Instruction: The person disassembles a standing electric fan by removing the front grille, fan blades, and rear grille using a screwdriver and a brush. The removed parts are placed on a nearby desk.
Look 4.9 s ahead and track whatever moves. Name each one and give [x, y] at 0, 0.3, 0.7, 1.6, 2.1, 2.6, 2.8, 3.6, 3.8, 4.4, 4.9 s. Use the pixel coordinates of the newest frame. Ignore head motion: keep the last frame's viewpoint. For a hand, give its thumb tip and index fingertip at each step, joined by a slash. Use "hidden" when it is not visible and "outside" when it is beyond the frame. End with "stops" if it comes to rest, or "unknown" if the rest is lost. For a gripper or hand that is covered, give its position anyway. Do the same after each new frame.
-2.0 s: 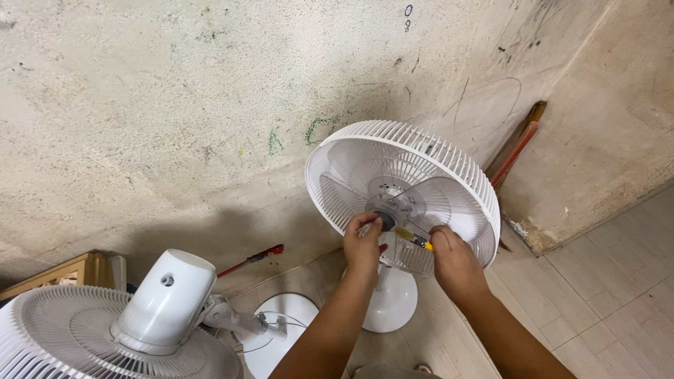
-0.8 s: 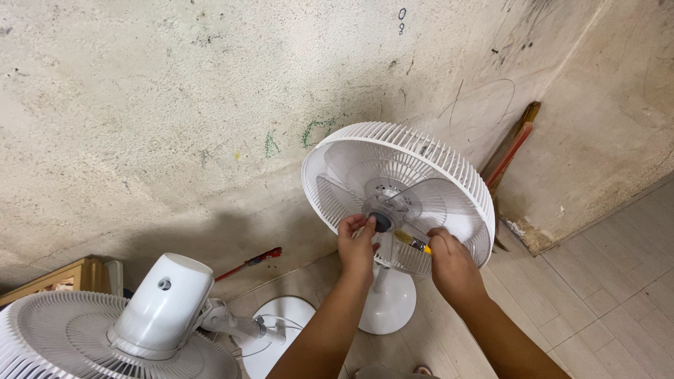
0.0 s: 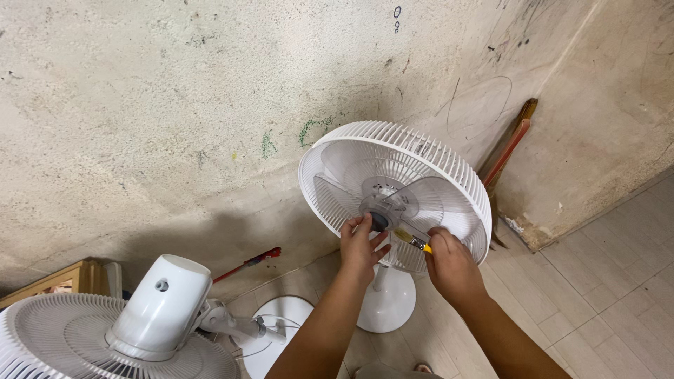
yellow-handled paintbrush: [419, 244] [420, 244] [422, 245] [423, 245] [423, 245] [424, 247] [426, 248] [433, 242] [438, 244] [442, 234] [432, 225]
left hand: [369, 216]/[365, 220] [367, 213]/[369, 222] [378, 221]/[361, 219] [371, 216]/[364, 224] [387, 228]/[372, 216] [364, 213]/[376, 226] [374, 216]/[368, 221] [360, 214]/[360, 227] [374, 212]/[363, 221] [371, 218]/[360, 219] [383, 217]/[363, 225]
right hand: [427, 253]/[431, 243] [429, 253]/[432, 243] [430, 254]/[435, 245] [430, 256]/[436, 247] [429, 256]/[435, 246] [419, 257]/[434, 249] [424, 255]/[434, 250] [435, 253]/[438, 244] [439, 252]/[442, 249] [445, 243]/[446, 239] [433, 234]/[438, 235]

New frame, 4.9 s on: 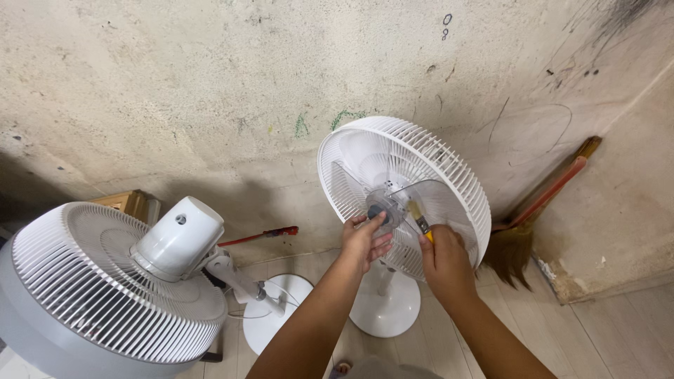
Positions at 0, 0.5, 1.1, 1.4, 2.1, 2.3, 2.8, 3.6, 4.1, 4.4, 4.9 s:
yellow-handled paintbrush: [424, 227] [431, 226] [434, 228] [433, 229] [434, 232] [433, 232] [372, 235] outside outside [24, 360] [69, 323]
dark gray blade lock cap: [377, 215] [380, 214] [378, 215] [379, 214] [378, 213] [373, 215] [322, 241] outside outside outside outside
left hand: [384, 212]/[367, 216] [379, 208]/[372, 212] [388, 223]/[376, 211] [366, 209]/[359, 214] [390, 222]/[371, 207] [384, 225]/[366, 210] [330, 245]/[315, 238] outside outside outside outside
right hand: [422, 235]/[429, 239] [422, 233]/[430, 243] [425, 234]/[431, 242] [425, 235]/[433, 245] [426, 238]/[432, 248] [426, 239]/[433, 247] [363, 250]/[373, 254] outside outside outside [25, 340]/[43, 331]

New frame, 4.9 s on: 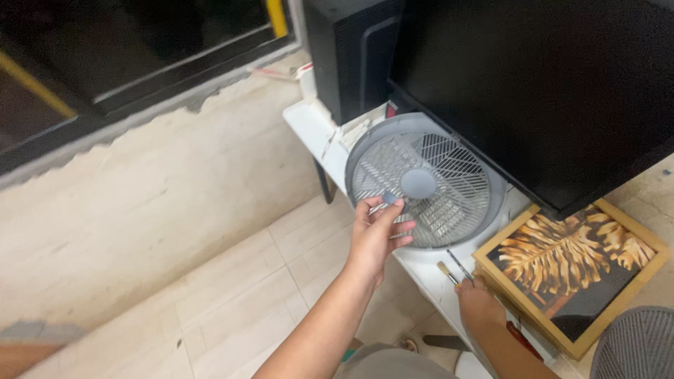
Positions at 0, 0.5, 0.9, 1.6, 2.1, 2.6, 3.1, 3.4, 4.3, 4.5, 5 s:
yellow-handled paintbrush: [456, 281] [437, 281] [442, 297] [442, 297] [442, 297] hidden hidden hidden hidden hidden hidden
dark gray blade lock cap: [391, 199] [395, 181] [402, 191] [398, 202] [398, 202] hidden hidden hidden hidden hidden hidden
left hand: [399, 202]/[384, 197] [402, 190]/[393, 176] [401, 200]/[403, 185] [399, 210]/[404, 175] outside unknown
right hand: [458, 289]/[466, 290] [430, 272]/[442, 273] [403, 246]/[413, 250] outside outside unknown

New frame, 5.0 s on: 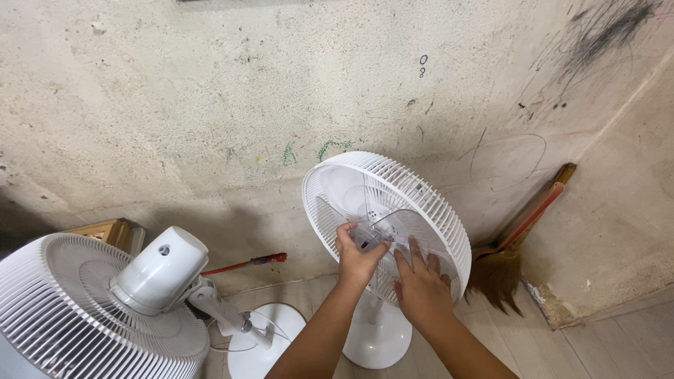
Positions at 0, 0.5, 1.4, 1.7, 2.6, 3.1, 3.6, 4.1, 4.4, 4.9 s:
left hand: [388, 243]/[353, 226] [386, 245]/[352, 229] [389, 241]/[348, 218] [385, 240]/[354, 217] [385, 243]/[356, 223] [384, 258]/[357, 225] [372, 231]/[352, 231] [352, 219]/[350, 232] [343, 224]/[347, 229] [335, 223]/[337, 228]
right hand: [394, 287]/[397, 250] [406, 277]/[399, 257] [378, 268]/[391, 239] [372, 266]/[377, 218] [368, 261]/[376, 216] [385, 295]/[398, 272] [385, 307]/[396, 294] [391, 284]/[400, 277] [384, 277]/[397, 263] [380, 276]/[398, 257]

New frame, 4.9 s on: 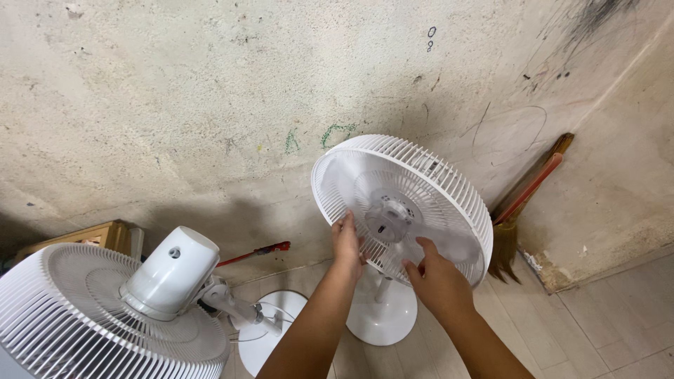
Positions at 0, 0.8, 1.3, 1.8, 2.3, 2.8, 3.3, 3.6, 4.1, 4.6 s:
left hand: [349, 211]/[349, 216] [360, 212]/[364, 216] [365, 213]/[356, 214] [384, 210]/[368, 216] [394, 195]/[398, 216] [388, 198]/[395, 211] [394, 203]/[382, 219] [397, 206]/[367, 214] [403, 204]/[372, 215] [403, 214]/[361, 209]
right hand: [405, 264]/[420, 242] [410, 261]/[417, 252] [411, 262]/[417, 254] [414, 244]/[420, 229] [416, 244]/[426, 227] [409, 226]/[411, 218] [413, 230]/[418, 228] [415, 252]/[418, 225] [417, 191]/[435, 166] [401, 166]/[386, 141]

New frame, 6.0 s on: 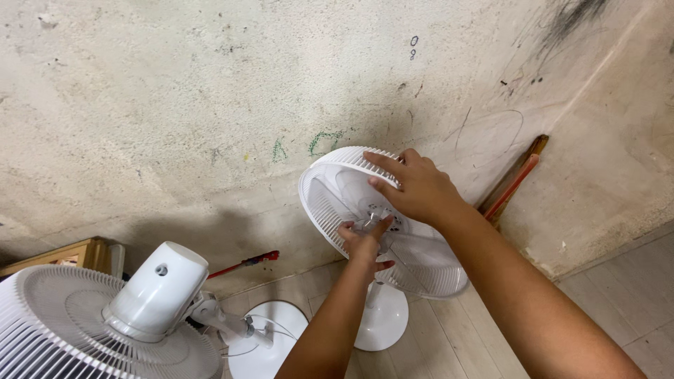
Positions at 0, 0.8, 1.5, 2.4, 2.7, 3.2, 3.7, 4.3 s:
clear plastic fan blade: [373, 227] [357, 252] [326, 261] [290, 325] outside outside hidden outside
left hand: [389, 220]/[353, 223] [356, 237]/[328, 246] [335, 251]/[316, 252] [289, 324]/[278, 296] outside unknown
right hand: [370, 183]/[368, 157] [376, 169]/[377, 148] [361, 178]/[362, 153] [319, 340]/[306, 310] outside outside unknown

